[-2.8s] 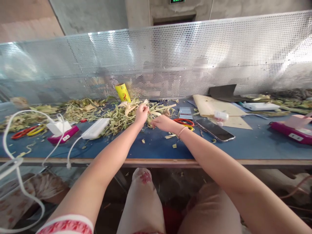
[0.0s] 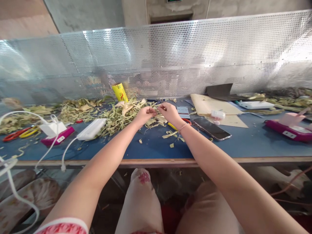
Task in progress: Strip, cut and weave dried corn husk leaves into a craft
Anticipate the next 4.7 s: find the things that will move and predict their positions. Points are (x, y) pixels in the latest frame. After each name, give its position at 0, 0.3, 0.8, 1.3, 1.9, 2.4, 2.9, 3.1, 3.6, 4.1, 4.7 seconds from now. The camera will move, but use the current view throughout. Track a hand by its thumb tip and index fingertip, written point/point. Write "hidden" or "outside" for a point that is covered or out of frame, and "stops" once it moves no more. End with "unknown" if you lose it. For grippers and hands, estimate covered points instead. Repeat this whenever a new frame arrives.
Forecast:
pale corn husk craft piece: (156, 115) (155, 113) (155, 115) (156, 115) (156, 113) (157, 115) (158, 115) (158, 116) (160, 113) (161, 111) (164, 110)
left hand: (158, 114)/(155, 113) (155, 112)/(152, 110) (154, 112)/(152, 109) (154, 113)/(154, 109) (152, 112)/(153, 110) (155, 112)/(154, 112) (154, 111)/(154, 113) (155, 112)/(155, 114) (154, 113)/(155, 114) (156, 113)/(155, 116) (157, 117)/(160, 121)
right hand: (159, 109)/(158, 111) (159, 109)/(156, 108) (156, 112)/(153, 111) (158, 112)/(154, 112) (158, 112)/(156, 112) (156, 109)/(155, 111) (156, 107)/(157, 112) (155, 107)/(158, 113) (159, 103)/(161, 105) (164, 99)/(164, 101) (166, 99)/(167, 103)

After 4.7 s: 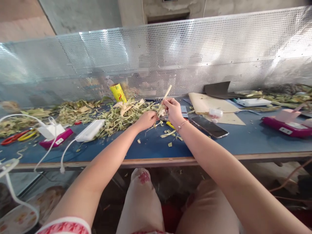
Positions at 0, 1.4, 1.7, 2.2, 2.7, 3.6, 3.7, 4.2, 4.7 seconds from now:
pale corn husk craft piece: (161, 110) (158, 112) (152, 114) (151, 118) (149, 116) (139, 106) stops
scissors with red and yellow handles: (174, 124) (174, 124) (174, 124) (174, 124) (169, 118) (160, 110) (160, 111) (158, 112) (157, 112)
left hand: (155, 116)/(158, 121) (153, 114)/(152, 118) (146, 108)/(148, 111) (151, 108)/(152, 114) (153, 111)/(152, 111) (141, 110)/(140, 103) stops
right hand: (163, 99)/(165, 103) (167, 99)/(168, 102) (160, 109)/(161, 108) (172, 118)/(171, 118) unknown

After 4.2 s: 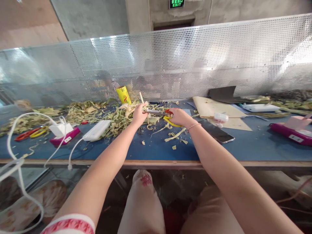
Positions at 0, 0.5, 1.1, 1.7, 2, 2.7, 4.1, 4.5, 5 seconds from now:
scissors with red and yellow handles: (164, 114) (163, 114) (165, 114) (164, 115) (164, 114) (164, 114) (165, 114) (166, 114) (171, 120)
left hand: (147, 113)/(147, 104) (148, 114)/(147, 105) (148, 114)/(147, 105) (146, 111)/(141, 100) (146, 111)/(141, 104) (147, 111)/(144, 108) (147, 111)/(145, 110) (147, 111)/(145, 109) (148, 109)/(146, 107)
right hand: (166, 119)/(168, 115) (168, 118)/(170, 118) (170, 118)/(174, 118) (167, 119)/(170, 119) (166, 118)/(170, 119) (166, 118)/(170, 119) (168, 118)/(172, 119) (170, 117)/(174, 119) (173, 120)/(175, 117)

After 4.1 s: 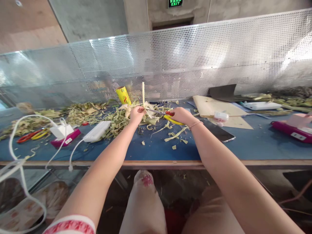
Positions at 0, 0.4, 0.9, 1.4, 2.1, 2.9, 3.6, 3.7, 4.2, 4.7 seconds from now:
pale corn husk craft piece: (145, 109) (146, 108) (147, 109) (154, 109) (156, 111) (150, 114) (150, 114) (151, 113) (153, 113) (153, 113)
scissors with red and yellow handles: (164, 114) (165, 113) (171, 120) (180, 121) stops
left hand: (147, 111)/(145, 110) (147, 112)/(145, 109) (148, 110)/(146, 107) (153, 111)/(153, 108) (153, 115)/(155, 110) unknown
right hand: (168, 117)/(172, 119) (170, 116)/(174, 119) (173, 120)/(176, 117) (157, 117)/(157, 114) (162, 108)/(162, 111) (152, 119)/(155, 118) (163, 110)/(162, 112) (164, 110)/(162, 111) (161, 112)/(158, 107) (155, 113)/(156, 106)

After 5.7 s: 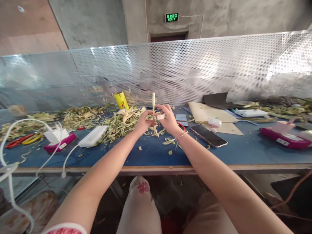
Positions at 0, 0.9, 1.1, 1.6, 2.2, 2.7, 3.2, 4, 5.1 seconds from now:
left hand: (158, 121)/(154, 115) (152, 119)/(153, 116) (154, 121)/(156, 118) (154, 115)/(154, 117) (151, 112)/(150, 117) (151, 118)/(150, 121) (154, 117)/(150, 125) (148, 113)/(147, 119) (152, 115)/(147, 121)
right hand: (156, 114)/(154, 108) (153, 122)/(148, 123) (153, 121)/(147, 123) (158, 110)/(159, 112) (156, 118)/(156, 118) (160, 120)/(150, 116) (159, 114)/(155, 110) (157, 121)/(151, 116) (160, 116)/(164, 121)

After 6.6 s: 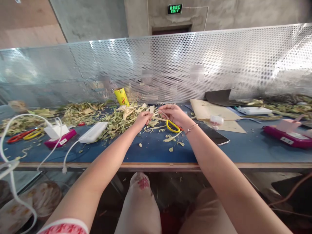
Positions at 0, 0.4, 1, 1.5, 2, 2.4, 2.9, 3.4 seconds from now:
pale corn husk craft piece: (154, 114) (154, 114) (157, 121) (155, 120) (156, 117) (158, 118) (157, 115) (154, 120)
left hand: (153, 114)/(149, 119) (154, 114)/(150, 118) (158, 122)/(154, 124) (156, 112)/(155, 121) (153, 111)/(150, 119) (158, 115)/(155, 122) (158, 116)/(152, 122) (157, 115)/(155, 118)
right hand: (161, 111)/(160, 110) (163, 113)/(159, 110) (157, 115)/(155, 116) (157, 116)/(155, 117) (160, 111)/(160, 118) (158, 111)/(156, 114) (156, 110)/(155, 113) (153, 116)/(154, 119)

